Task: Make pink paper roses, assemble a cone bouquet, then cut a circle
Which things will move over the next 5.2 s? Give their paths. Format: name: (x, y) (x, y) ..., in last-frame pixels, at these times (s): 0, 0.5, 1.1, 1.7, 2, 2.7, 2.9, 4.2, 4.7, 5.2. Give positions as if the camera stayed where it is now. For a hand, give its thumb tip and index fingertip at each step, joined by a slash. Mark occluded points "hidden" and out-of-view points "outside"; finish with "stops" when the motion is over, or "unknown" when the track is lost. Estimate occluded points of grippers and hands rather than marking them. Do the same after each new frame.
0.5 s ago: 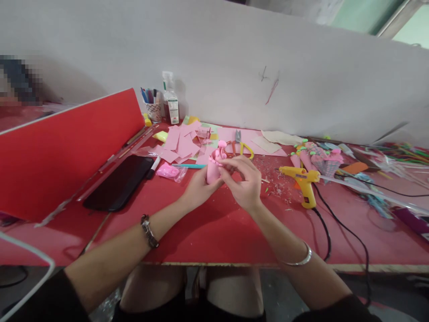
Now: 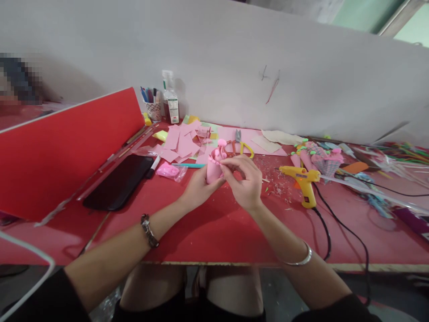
pink paper cone bouquet: (214, 165) (215, 166) (210, 161) (204, 156) (197, 152) (200, 153) (201, 154) (214, 163) stops
small lump of pink clay: hidden hidden (220, 169) (214, 164) (207, 161) (211, 163) (211, 163) (221, 173) stops
left hand: (226, 176)/(224, 171) (226, 177)/(223, 174) (223, 170)/(219, 172) (218, 163)/(214, 172) (210, 157)/(211, 168) (212, 159)/(211, 170) (213, 160)/(212, 171) (225, 172)/(221, 179) stops
right hand: (224, 166)/(219, 166) (225, 166)/(220, 168) (232, 165)/(227, 163) (220, 168)/(216, 170) (231, 160)/(229, 161) (223, 163)/(227, 167) (222, 165)/(223, 165) (225, 163)/(223, 163) stops

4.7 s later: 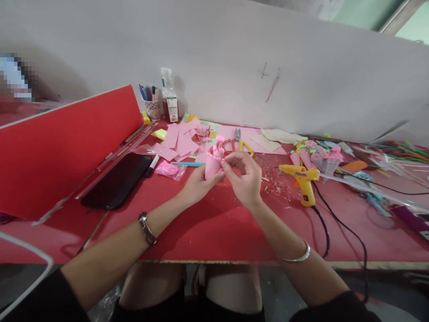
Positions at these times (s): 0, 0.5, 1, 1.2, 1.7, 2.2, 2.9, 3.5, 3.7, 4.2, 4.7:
pink paper cone bouquet: (214, 162) (214, 162) (214, 162) (214, 162) (206, 156) (205, 154) (200, 150) (197, 154) (198, 154) (197, 155) (201, 157)
left hand: (225, 172)/(222, 174) (225, 173)/(221, 175) (226, 174)/(221, 175) (227, 174)/(221, 175) (219, 164)/(217, 174) (218, 164)/(210, 174) (212, 156)/(209, 164) (218, 165)/(214, 168) (219, 166)/(215, 165) (218, 163)/(217, 163) (222, 166)/(217, 168)
right hand: (224, 163)/(225, 162) (226, 162)/(224, 163) (226, 164)/(224, 161) (226, 164)/(225, 162) (231, 162)/(227, 160) (219, 169)/(215, 165) (219, 171)/(213, 164) (214, 170)/(208, 164) (212, 172)/(204, 162) (217, 167)/(211, 164) (220, 165)/(217, 169)

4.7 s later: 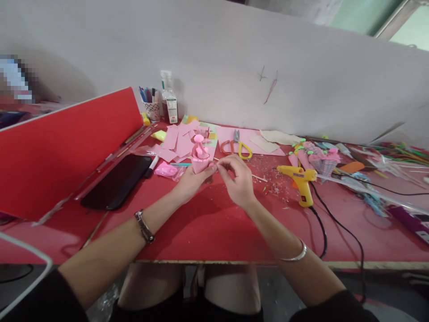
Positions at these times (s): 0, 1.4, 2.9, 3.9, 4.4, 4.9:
pink paper cone bouquet: (200, 158) (209, 177) (208, 162) stops
small lump of pink clay: hidden (220, 204) (217, 184) stops
left hand: (220, 167)/(216, 169) (227, 203)/(219, 209) (221, 183)/(219, 182) (222, 180)/(219, 182) (224, 182)/(222, 183) (219, 182)/(217, 184)
right hand: (218, 166)/(216, 170) (212, 190)/(208, 177) (227, 158)/(229, 153) (223, 168)/(216, 167) (219, 167)/(217, 168) (219, 165)/(218, 165)

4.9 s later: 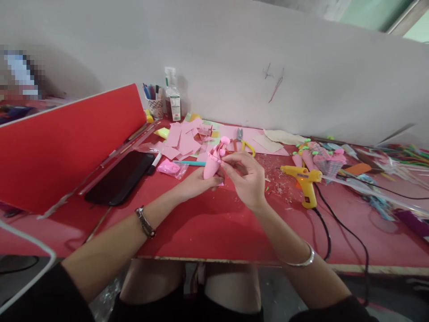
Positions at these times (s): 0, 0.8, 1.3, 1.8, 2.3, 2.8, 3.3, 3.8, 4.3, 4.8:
pink paper cone bouquet: (213, 163) (214, 163) (201, 150) (203, 152) (202, 151) (203, 151) (212, 160) (209, 159) (212, 165) (212, 166)
small lump of pink clay: (221, 182) (221, 187) (214, 165) (216, 167) (215, 168) (216, 167) (219, 182) (211, 187) (214, 190) (212, 191)
left hand: (222, 181)/(220, 183) (225, 184)/(221, 187) (216, 159)/(218, 163) (220, 164)/(220, 169) (219, 163)/(220, 165) (219, 164)/(221, 166) (227, 176)/(222, 184) (221, 177)/(208, 188) (228, 182)/(213, 190) (228, 185)/(211, 192)
right hand: (223, 163)/(222, 163) (224, 165)/(221, 164) (216, 169)/(214, 163) (222, 163)/(220, 168) (229, 159)/(229, 158) (232, 157)/(230, 160) (234, 157)/(229, 157) (229, 159)/(225, 155) (224, 165)/(220, 165) (225, 164)/(221, 164)

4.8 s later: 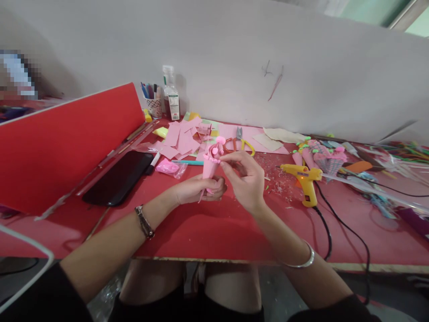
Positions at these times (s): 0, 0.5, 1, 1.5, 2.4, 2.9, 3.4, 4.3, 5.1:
pink paper cone bouquet: (210, 165) (212, 165) (207, 156) (197, 149) (197, 151) (205, 157) (213, 166) (227, 153) (211, 156)
small lump of pink clay: (210, 191) (210, 192) (211, 179) (212, 167) (215, 169) (213, 185) (214, 202) hidden hidden
left hand: (227, 184)/(210, 191) (228, 187)/(208, 192) (223, 172)/(213, 182) (217, 159)/(217, 159) (220, 161)/(223, 167) (220, 183)/(219, 185) (222, 202)/(222, 203) (207, 157)/(213, 161) (213, 157)/(208, 164)
right hand: (224, 163)/(220, 162) (224, 163)/(220, 162) (227, 163)/(221, 162) (213, 168)/(213, 166) (234, 152)/(230, 158) (226, 160)/(220, 155) (214, 178)/(211, 174) (223, 161)/(219, 160) (230, 156)/(229, 154)

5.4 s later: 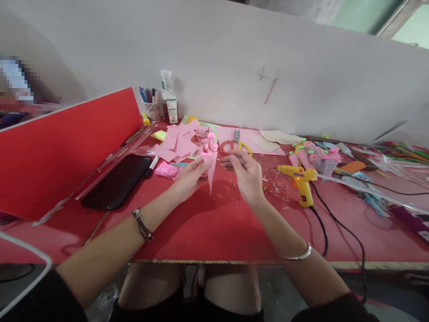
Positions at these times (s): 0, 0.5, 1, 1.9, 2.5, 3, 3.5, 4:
pink paper cone bouquet: (210, 159) (213, 161) (213, 162) (214, 163) (215, 157) (220, 172) (220, 165) (223, 167)
left hand: (213, 162)/(209, 167) (217, 166)/(215, 168) (217, 167)/(217, 168) (217, 168)/(219, 167) (217, 168)/(220, 161) (220, 178)/(225, 164) stops
right hand: (230, 155)/(228, 155) (231, 158)/(227, 156) (226, 161)/(224, 157) (225, 162)/(218, 161) (230, 162)/(224, 161) (241, 154)/(237, 155) (218, 171)/(215, 169) (214, 173)/(210, 173)

